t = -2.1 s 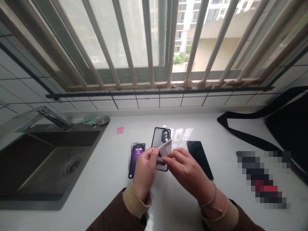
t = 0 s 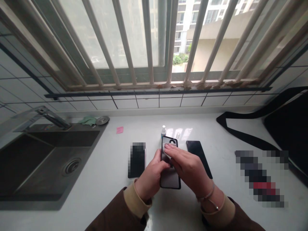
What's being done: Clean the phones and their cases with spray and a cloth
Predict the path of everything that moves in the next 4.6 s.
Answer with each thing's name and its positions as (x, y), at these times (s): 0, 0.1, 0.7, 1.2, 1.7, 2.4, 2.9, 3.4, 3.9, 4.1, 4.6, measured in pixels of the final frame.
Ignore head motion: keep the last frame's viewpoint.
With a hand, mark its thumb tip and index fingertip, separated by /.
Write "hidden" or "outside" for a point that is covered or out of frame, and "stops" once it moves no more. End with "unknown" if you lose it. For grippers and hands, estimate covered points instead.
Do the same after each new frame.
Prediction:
grey cleaning cloth: (167, 151) (165, 152) (174, 153) (171, 154) (163, 158) (179, 147) (174, 149) (162, 161) (161, 178) (165, 176) (176, 150)
translucent phone case with black rim: (170, 162) (168, 163) (163, 161) (169, 172) (165, 165) (167, 168) (165, 165) (163, 162) (160, 160) (163, 163) (166, 171)
left hand: (171, 164)/(172, 157) (169, 160)/(171, 157) (154, 144)/(169, 149) (165, 150)/(172, 144) (159, 145)/(167, 144) (162, 148)/(166, 143) unknown
right hand: (173, 156)/(164, 149) (170, 159)/(161, 153) (177, 148)/(171, 146) (172, 155)/(165, 148) (167, 164)/(159, 160) (181, 145)/(177, 142) (175, 153)/(170, 148) (167, 166)/(159, 163) (165, 181)/(157, 183) (167, 173)/(164, 177) (178, 153)/(173, 148)

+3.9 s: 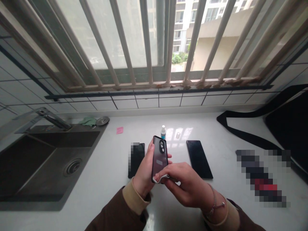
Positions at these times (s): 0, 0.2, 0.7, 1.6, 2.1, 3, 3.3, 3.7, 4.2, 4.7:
grey cleaning cloth: (160, 178) (165, 176) (175, 150) (159, 177) (161, 177) (171, 178) (180, 152) (185, 147) (169, 150) (175, 153)
translucent phone case with black rim: (160, 160) (163, 163) (166, 171) (162, 165) (163, 166) (161, 165) (160, 162) (160, 161) (163, 165) (161, 165)
left hand: (154, 143)/(163, 146) (158, 144)/(170, 152) (164, 148)/(178, 156) (160, 147)/(172, 152) (161, 147)/(173, 154) (160, 147)/(170, 153) (156, 145)/(169, 151) (156, 144)/(168, 150) (160, 146)/(169, 147) (159, 146)/(172, 152)
right hand: (165, 181)/(156, 184) (167, 173)/(163, 178) (178, 153)/(172, 148) (161, 179)/(154, 183) (163, 178)/(157, 183) (172, 169)/(171, 175) (181, 144)/(176, 148) (187, 141)/(183, 144) (172, 157)/(163, 152) (179, 148)/(174, 148)

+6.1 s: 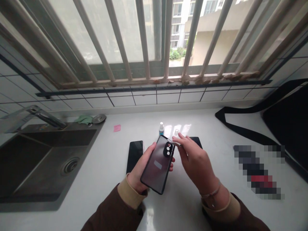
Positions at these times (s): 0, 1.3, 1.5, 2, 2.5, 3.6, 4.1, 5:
grey cleaning cloth: (174, 142) (165, 151) (165, 151) (178, 141) (165, 153) (167, 156) (183, 145) (178, 145)
translucent phone case with black rim: (158, 164) (158, 161) (158, 161) (161, 163) (159, 160) (157, 157) (171, 156) (167, 168)
left hand: (157, 143)/(172, 151) (156, 142)/(163, 147) (157, 142)/(163, 148) (159, 143)/(167, 149) (154, 143)/(159, 144) (152, 142)/(159, 143) (178, 165)/(170, 146) (176, 161)/(162, 139)
right hand: (180, 146)/(173, 140) (170, 157)/(162, 156) (170, 156)/(162, 154) (178, 142)/(173, 140) (168, 158)/(161, 156) (171, 149)/(165, 150) (179, 140)/(174, 139) (178, 142)/(174, 140)

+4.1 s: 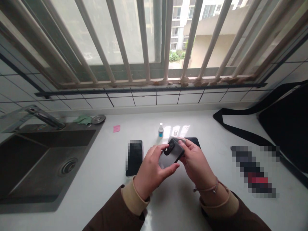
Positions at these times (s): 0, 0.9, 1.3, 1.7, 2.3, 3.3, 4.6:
grey cleaning cloth: (182, 145) (177, 145) (182, 140) (163, 145) (154, 160) (160, 177) (167, 157)
translucent phone case with black rim: (170, 156) (166, 168) (165, 170) (164, 168) (149, 158) (156, 162) (168, 178)
left hand: (177, 164)/(170, 146) (175, 161)/(162, 139) (168, 156)/(166, 150) (162, 147)/(166, 144) (140, 141)/(155, 142) (151, 141)/(167, 143) (164, 149)/(171, 143)
right hand: (178, 140)/(173, 139) (177, 142)/(174, 141) (184, 140)/(182, 137) (169, 154)/(159, 147) (161, 176)/(149, 170) (155, 178)/(151, 161) (169, 153)/(168, 155)

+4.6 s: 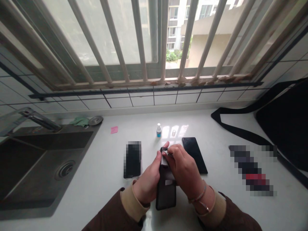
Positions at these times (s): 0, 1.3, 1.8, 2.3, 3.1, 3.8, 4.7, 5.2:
grey cleaning cloth: (165, 158) (164, 159) (175, 148) (164, 172) (176, 149) (163, 174) (167, 159) (178, 147)
translucent phone case with black rim: (166, 180) (161, 169) (163, 174) (149, 158) (162, 174) (154, 164) (161, 159) (161, 160)
left hand: (162, 150)/(169, 144) (152, 145)/(162, 140) (159, 148)/(169, 145) (136, 142)/(151, 139) (157, 147)/(173, 155) (156, 146)/(148, 137) (175, 182)/(164, 147) (175, 182)/(162, 147)
right hand: (167, 154)/(166, 156) (159, 159)/(165, 155) (172, 145)/(175, 147) (155, 175)/(160, 172) (173, 145)/(176, 148) (155, 176)/(160, 174) (165, 154)/(166, 156) (175, 145)/(177, 145)

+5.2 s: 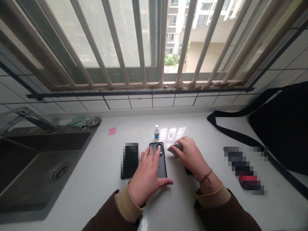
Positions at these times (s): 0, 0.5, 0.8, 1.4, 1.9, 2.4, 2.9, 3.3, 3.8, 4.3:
grey cleaning cloth: (175, 149) (182, 144) (182, 146) (188, 140) (179, 145) (157, 177) (162, 165) (167, 159) (170, 152) (172, 147)
black smartphone: (191, 159) (191, 159) (192, 162) (188, 159) (166, 172) (150, 158) (155, 163) (165, 168) (167, 172) (163, 177)
left hand: (172, 183)/(160, 149) (193, 182)/(184, 149) (192, 175)/(185, 147) (190, 176)/(182, 144) (171, 159)/(174, 152) (148, 146)/(169, 152) (154, 148)/(172, 147) (157, 151)/(176, 157) (171, 158)/(175, 159) (167, 155)/(177, 159)
right hand: (172, 147)/(174, 147) (181, 142)/(183, 142) (183, 142)/(184, 144) (188, 133)/(190, 135) (182, 138)/(183, 141) (152, 186)/(158, 178) (157, 161)/(166, 151) (162, 152)/(169, 140) (167, 146)/(173, 154) (170, 142)/(172, 151)

